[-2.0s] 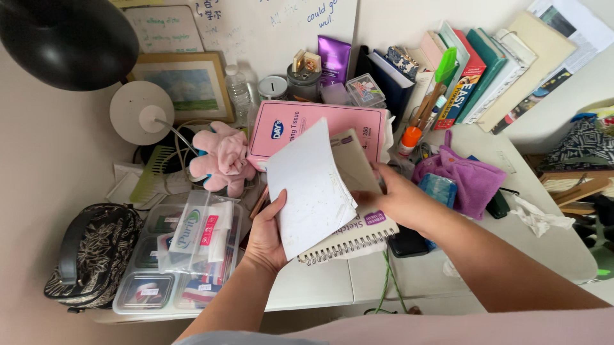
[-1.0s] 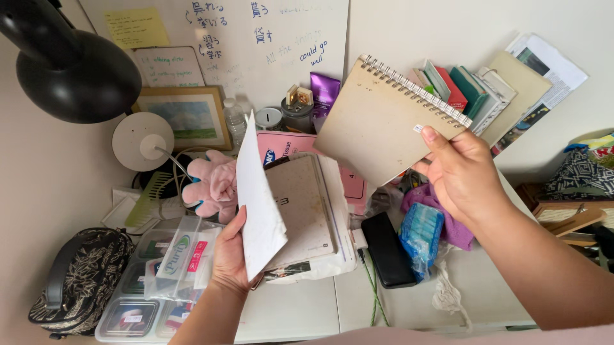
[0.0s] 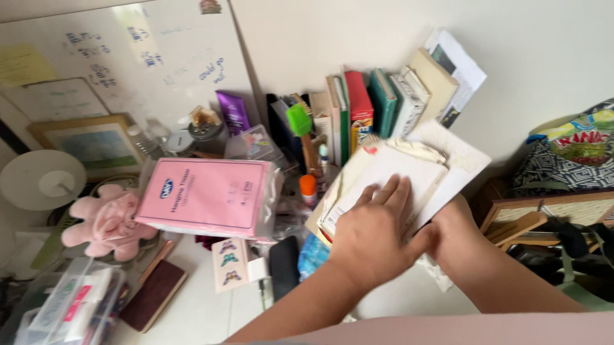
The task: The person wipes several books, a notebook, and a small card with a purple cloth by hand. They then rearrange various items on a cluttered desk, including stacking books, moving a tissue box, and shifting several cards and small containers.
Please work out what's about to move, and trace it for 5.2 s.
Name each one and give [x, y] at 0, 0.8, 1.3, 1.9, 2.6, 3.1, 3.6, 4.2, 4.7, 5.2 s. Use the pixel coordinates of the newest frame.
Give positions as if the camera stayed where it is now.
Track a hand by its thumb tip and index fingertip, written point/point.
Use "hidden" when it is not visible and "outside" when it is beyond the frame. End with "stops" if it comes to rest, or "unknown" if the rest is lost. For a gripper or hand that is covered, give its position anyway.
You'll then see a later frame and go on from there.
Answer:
stack of white papers and booklets: [393, 182] [450, 143] [423, 174] [422, 173] [398, 146] [396, 165] [343, 165] [336, 173] [348, 160] [346, 158]
spiral sketchbook: [338, 192] [399, 154] [427, 137] [439, 159] [410, 127] [412, 148] [354, 148] [348, 156] [362, 140] [361, 140]
cup with green silicone brush: [309, 149] [309, 149] [309, 149] [309, 149] [309, 149] [309, 149] [307, 162] [299, 175] [290, 167] [290, 167]
small clear box of clips: [254, 149] [254, 149] [254, 149] [254, 149] [254, 149] [254, 149] [254, 149] [254, 149] [262, 160] hidden
left hand: [426, 229]/[404, 177] [419, 149]/[410, 118] [397, 172]/[388, 141] [393, 167]/[390, 147] [389, 172]/[386, 158] [273, 92]/[275, 107] [327, 186]/[310, 168] [318, 197]/[296, 174] [279, 143]/[278, 137] [287, 166]/[281, 162]
right hand: [432, 173]/[410, 173] [478, 147]/[473, 131] [448, 175]/[453, 157] [429, 187]/[431, 171] [400, 163]/[406, 157] [392, 185]/[398, 172] [343, 182]/[347, 166] [337, 190]/[340, 174] [346, 174]/[352, 165] [342, 172]/[349, 161]

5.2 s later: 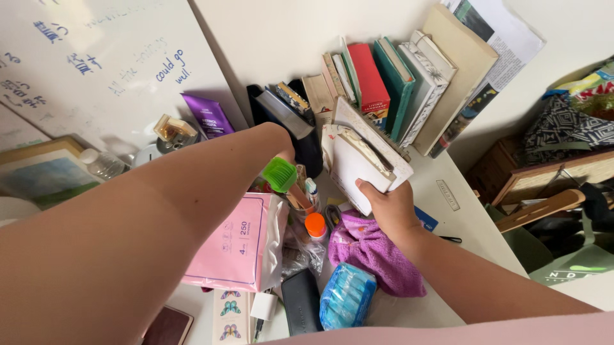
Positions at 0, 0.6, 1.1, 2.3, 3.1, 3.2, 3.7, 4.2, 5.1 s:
stack of white papers and booklets: [360, 161] [347, 154] [337, 160] [340, 141] [310, 106] [303, 111] [296, 119] [291, 124] [313, 130]
spiral sketchbook: [376, 136] [360, 126] [347, 133] [351, 112] [319, 85] [307, 95] [300, 106] [291, 109] [322, 122]
pink tissue pack: [225, 241] [225, 241] [225, 241] [225, 241] [225, 241] [225, 241] [225, 241] [225, 241] [232, 262]
purple cloth: [376, 254] [376, 254] [376, 254] [376, 254] [376, 254] [376, 254] [376, 254] [376, 254] [380, 239]
bunch of dark books: [290, 115] [290, 115] [281, 120] [282, 119] [276, 114] [273, 116] [273, 114] [267, 117] [296, 132]
left hand: [284, 172]/[275, 168] [284, 184]/[269, 181] [308, 126]/[292, 97] [307, 174]/[315, 158] [301, 169]/[304, 162] [295, 166]/[300, 158] [292, 116]/[309, 131] [288, 140]/[285, 137] [242, 245]/[236, 227]
right hand: [358, 182]/[364, 164] [350, 175]/[356, 159] [340, 179]/[346, 161] [344, 165]/[349, 154] [317, 137]/[325, 129] [314, 140]/[324, 130] [305, 154]/[313, 147] [316, 159]/[316, 147] [397, 236]/[388, 218]

